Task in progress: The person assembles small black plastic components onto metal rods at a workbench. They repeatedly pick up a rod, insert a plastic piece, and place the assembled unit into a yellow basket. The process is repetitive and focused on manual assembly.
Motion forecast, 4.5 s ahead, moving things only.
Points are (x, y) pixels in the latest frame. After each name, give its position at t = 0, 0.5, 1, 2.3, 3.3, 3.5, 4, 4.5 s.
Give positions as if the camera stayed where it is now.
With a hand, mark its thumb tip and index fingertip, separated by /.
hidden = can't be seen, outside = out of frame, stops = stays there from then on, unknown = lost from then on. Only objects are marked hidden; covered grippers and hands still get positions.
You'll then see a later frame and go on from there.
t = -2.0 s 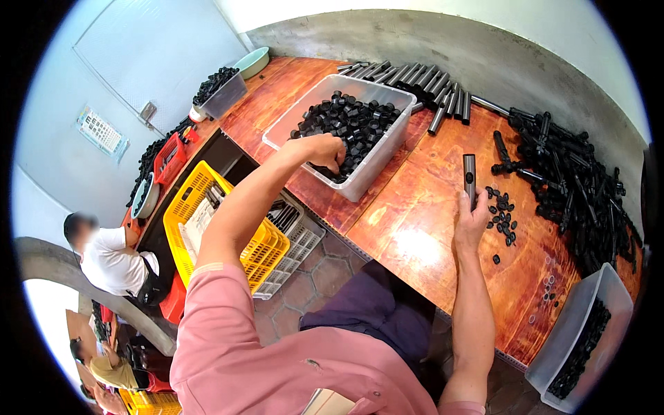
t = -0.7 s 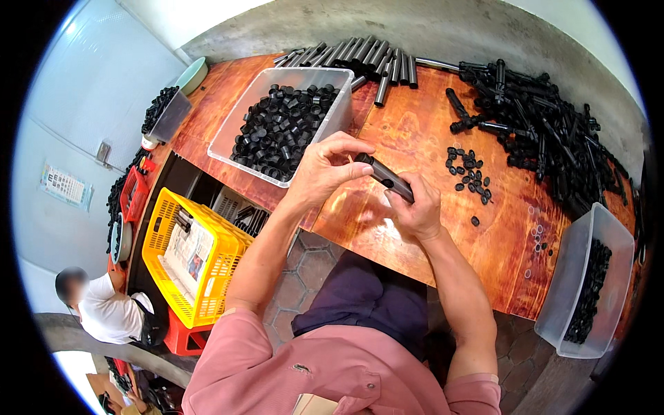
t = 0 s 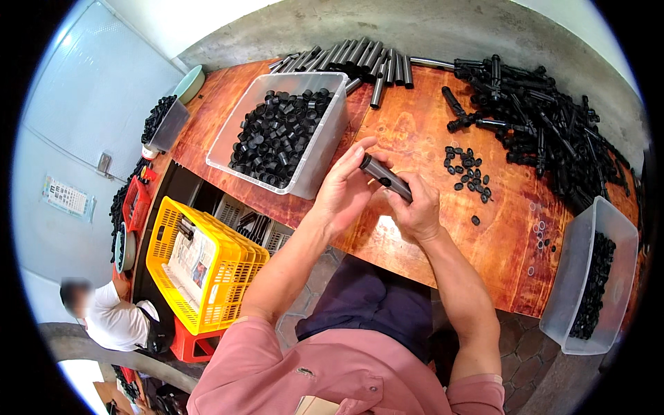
metal tube with side hole: (388, 178) (388, 179) (390, 171) (402, 168) (391, 147) (395, 144) (394, 136) (418, 153)
black plastic end cap: (365, 161) (364, 161) (372, 155) hidden (394, 181) (400, 177) (398, 171) (402, 187)
left hand: (357, 150)/(374, 143) (361, 150)/(388, 146) (370, 144)/(397, 149) (404, 136)/(410, 159) (380, 119)/(399, 120) (382, 117)/(401, 116) (390, 117)/(407, 119) (416, 135)/(427, 145)
right hand: (387, 191)/(397, 178) (384, 189)/(390, 182) (390, 181)/(386, 183) (396, 181)/(403, 170) (400, 177)/(405, 169) (382, 223)/(380, 209) (295, 330)/(305, 316) (497, 180)/(494, 169)

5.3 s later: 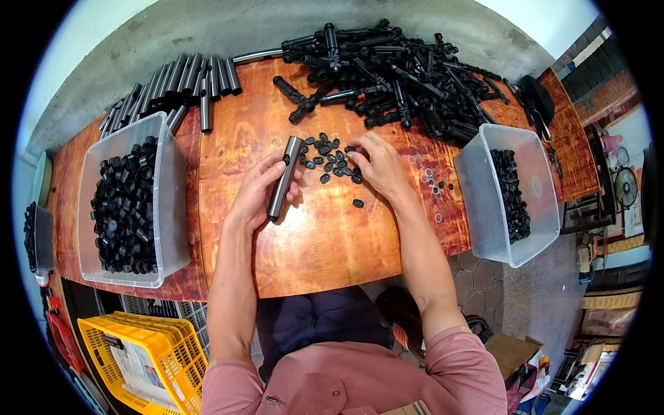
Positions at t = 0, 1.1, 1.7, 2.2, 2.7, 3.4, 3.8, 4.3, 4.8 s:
metal tube with side hole: (284, 177) (296, 205) (292, 207) (292, 206) (292, 207) (303, 201) (301, 204) (302, 208) (307, 207)
black plastic end cap: (273, 218) (275, 226) (270, 226) (269, 226) (269, 228) (280, 232) (279, 235) (282, 240) (290, 241)
small black oval button: (350, 149) (313, 187) (311, 189) (310, 191) (311, 188) (311, 189) (307, 194) hidden hidden
left hand: (284, 160)/(295, 157) (311, 192)/(323, 177) (307, 192)/(314, 194) (306, 192)/(312, 194) (306, 189)/(313, 189) (308, 190)/(323, 180) (305, 180)/(321, 192) (309, 184)/(323, 191) (315, 183)/(326, 193)
right hand: (352, 154)/(353, 145) (322, 188)/(317, 178) (314, 195)/(310, 186) (313, 197)/(305, 186) (310, 198)/(304, 187) (323, 174)/(317, 165) stops

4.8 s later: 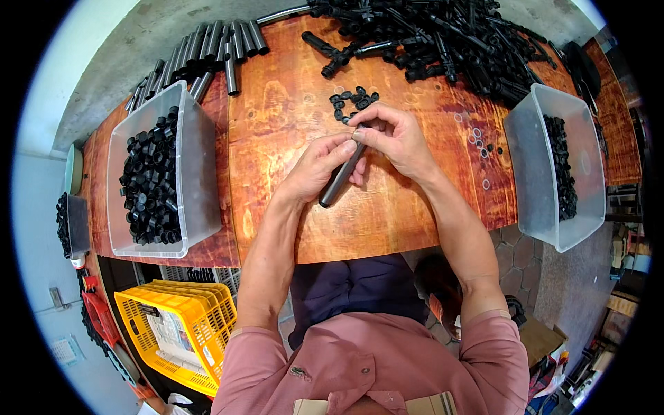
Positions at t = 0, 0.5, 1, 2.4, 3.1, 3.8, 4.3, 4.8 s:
metal tube with side hole: (344, 167) (351, 166) (351, 167) (356, 165) (355, 158) (353, 162) (350, 162) (340, 150)
black plastic end cap: (325, 203) (332, 204) (332, 206) (338, 206) (340, 201) (340, 204) (335, 204) (336, 196)
left hand: (352, 141)/(365, 151) (354, 133)/(369, 146) (350, 130)/(371, 146) (360, 138)/(372, 149) (358, 136)/(373, 141) (357, 136)/(368, 149) (354, 135)/(365, 148) (340, 127)/(356, 127)
right hand: (358, 132)/(353, 124) (363, 126)/(358, 118) (366, 123)/(361, 116) (366, 127)/(360, 118) (366, 127)/(358, 111) (363, 129)/(354, 116) (357, 127)/(350, 112) (361, 116)/(353, 102)

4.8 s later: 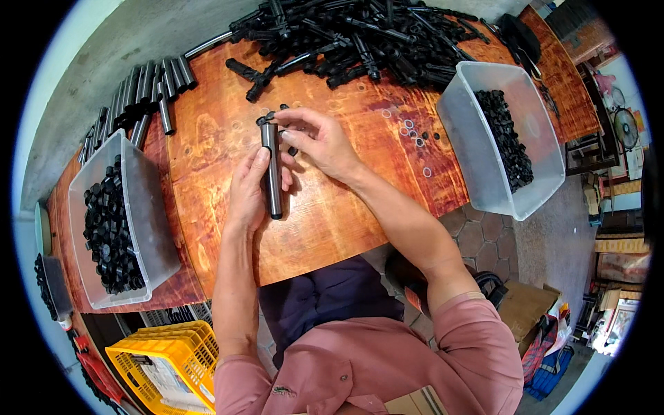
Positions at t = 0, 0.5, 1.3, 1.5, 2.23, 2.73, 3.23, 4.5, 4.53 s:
left hand: (268, 148)/(285, 144) (272, 146)/(283, 142) (278, 152)/(292, 143) (279, 152)/(294, 149) (277, 153)/(299, 156) (276, 153)/(299, 157) (274, 152)/(295, 159) (278, 159)/(280, 156) (279, 161)/(279, 156)
right hand: (286, 133)/(278, 121) (291, 136)/(284, 120) (292, 138)/(283, 122) (289, 141)/(283, 124) (290, 140)/(284, 126) (291, 138)/(285, 124) (289, 138)/(281, 125) (290, 146)/(283, 131) (290, 148)/(283, 132)

